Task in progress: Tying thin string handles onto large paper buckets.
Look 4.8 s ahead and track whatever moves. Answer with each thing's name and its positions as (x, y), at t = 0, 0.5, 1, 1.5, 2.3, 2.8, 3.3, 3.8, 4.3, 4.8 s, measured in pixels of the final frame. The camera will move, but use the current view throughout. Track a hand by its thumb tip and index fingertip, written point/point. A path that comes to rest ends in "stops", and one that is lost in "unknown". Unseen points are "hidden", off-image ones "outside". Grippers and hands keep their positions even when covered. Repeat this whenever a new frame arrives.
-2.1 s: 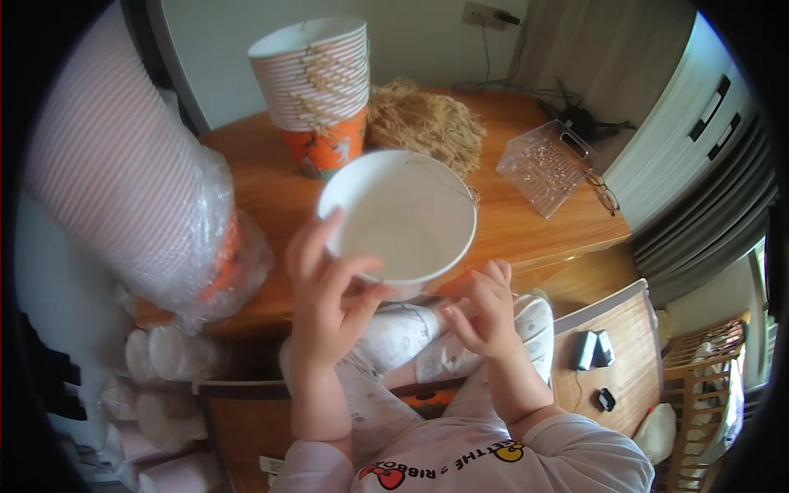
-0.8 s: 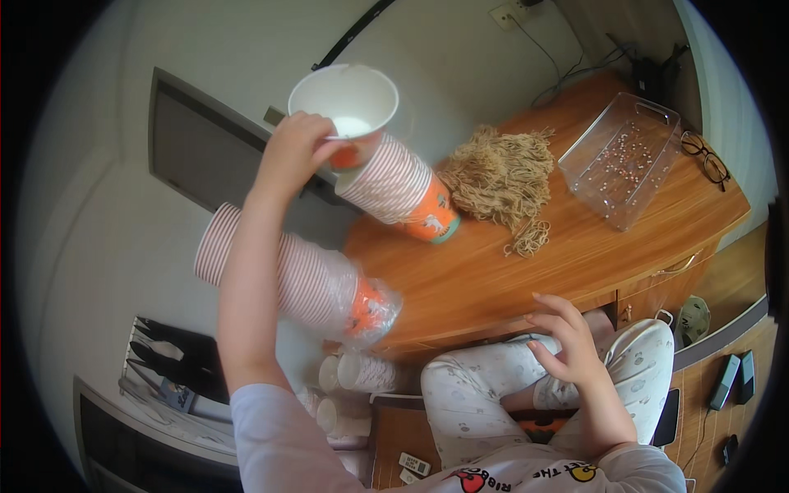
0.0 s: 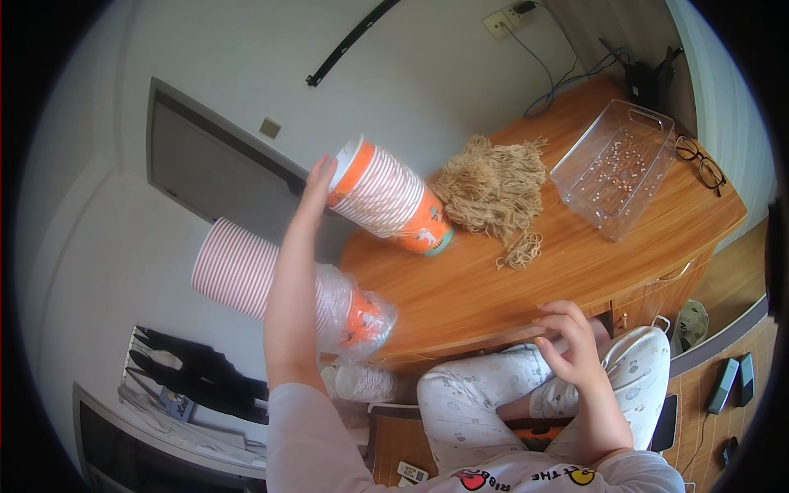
orange paper bucket: (207, 253) (207, 253) (207, 253) (206, 258) (377, 258) (507, 311) (419, 286) (430, 292) stops
small bunch of tan strings: (521, 250) (521, 250) (521, 250) (521, 250) (521, 250) (521, 250) (521, 250) (521, 250) (521, 250) (535, 270)
left hand: (329, 159)/(326, 154) (366, 165)/(342, 163) (199, 223)/(184, 207) (205, 252)/(208, 256) (331, 313)/(321, 277) (459, 352)/(436, 311) (405, 339)/(392, 335) (428, 332)/(423, 323) (509, 379)/(503, 385) (541, 298)/(534, 270)
right hand: (538, 342)/(540, 326) (546, 336)/(548, 325) (557, 329)/(561, 326) (587, 302)/(587, 301) (524, 380)/(573, 297) (529, 383)/(572, 288) (545, 342)/(547, 314) (523, 291)/(525, 268) (518, 304)/(528, 268) (540, 324)/(538, 310)

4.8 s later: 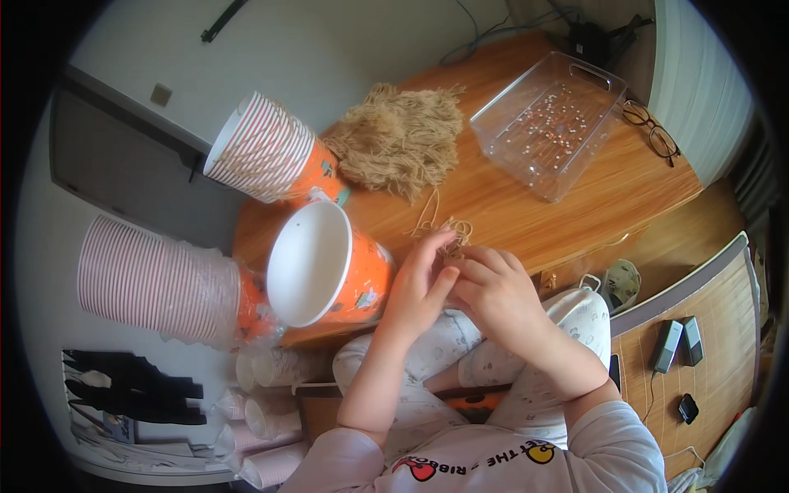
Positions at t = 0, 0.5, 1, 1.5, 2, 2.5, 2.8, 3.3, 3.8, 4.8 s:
small bunch of tan strings: (451, 234) (453, 242) (438, 243) stops
thin tan string: hidden hidden (483, 307) (463, 315) (451, 322) (421, 334) (386, 328) (354, 369) (359, 361) (368, 349)
left hand: (462, 268)/(451, 233) (469, 265)/(451, 225) (462, 314)/(476, 309) (450, 320)/(460, 307) (434, 327)/(423, 287) (411, 329)/(408, 287) (377, 347)/(378, 305) (288, 384)/(381, 284) (364, 422)/(366, 303) (368, 363)/(370, 357)
right hand: (462, 297)/(459, 281) (695, 292)/(694, 281) (508, 330)/(492, 308) (472, 359)/(459, 337) (461, 354)/(456, 335) (439, 374)/(431, 359) (422, 381)/(416, 374) (424, 383)/(442, 374) (393, 352)/(388, 356) (373, 346)/(356, 340)

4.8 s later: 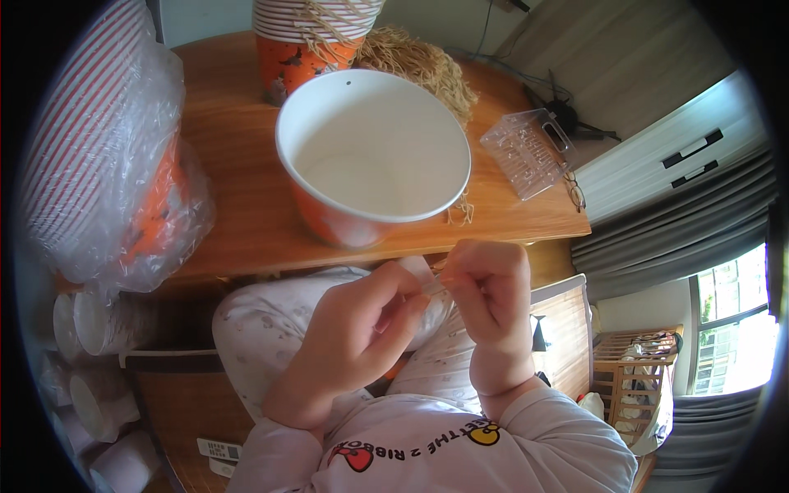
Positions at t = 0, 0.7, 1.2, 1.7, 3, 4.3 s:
thin tan string: (434, 281) (384, 264) (383, 257) (381, 258) (400, 299) (395, 248)
left hand: (417, 304)/(414, 297) (379, 291)/(364, 303) (377, 283)/(361, 291) (374, 282)/(361, 288) (385, 308)/(380, 311) (387, 268)/(377, 266)
right hand: (442, 277)/(456, 264) (427, 244)/(425, 229) (425, 247)/(420, 232) (423, 249)/(422, 233) (403, 306)/(412, 283) (430, 259)/(459, 231)

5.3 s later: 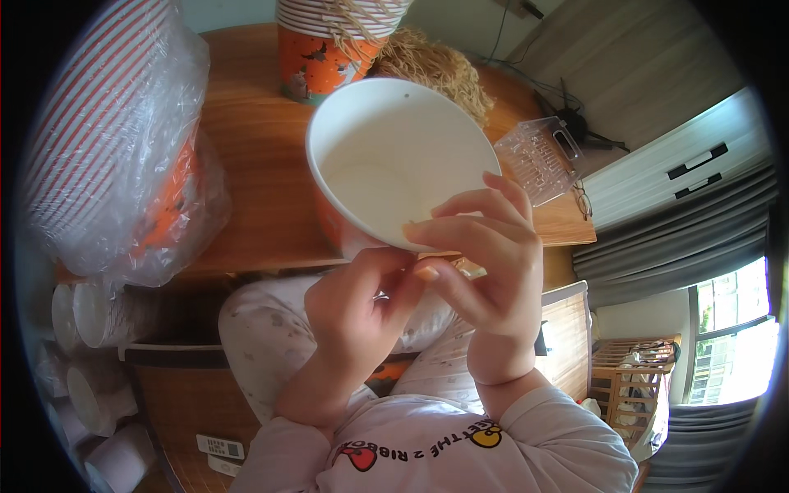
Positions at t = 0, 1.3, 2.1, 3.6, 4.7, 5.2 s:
thin tan string: (415, 253) (413, 256) (421, 277) (414, 260) stops
left hand: (428, 267)/(408, 260) (415, 283)/(411, 273) (412, 284)/(399, 278) (383, 273)/(383, 268) (386, 286)/(386, 276) (385, 278)/(388, 262)
right hand: (414, 272)/(422, 233) (403, 314)/(427, 274) (417, 325)/(423, 310) (414, 279)/(415, 269) (401, 282)/(415, 258) (407, 274)/(433, 284)

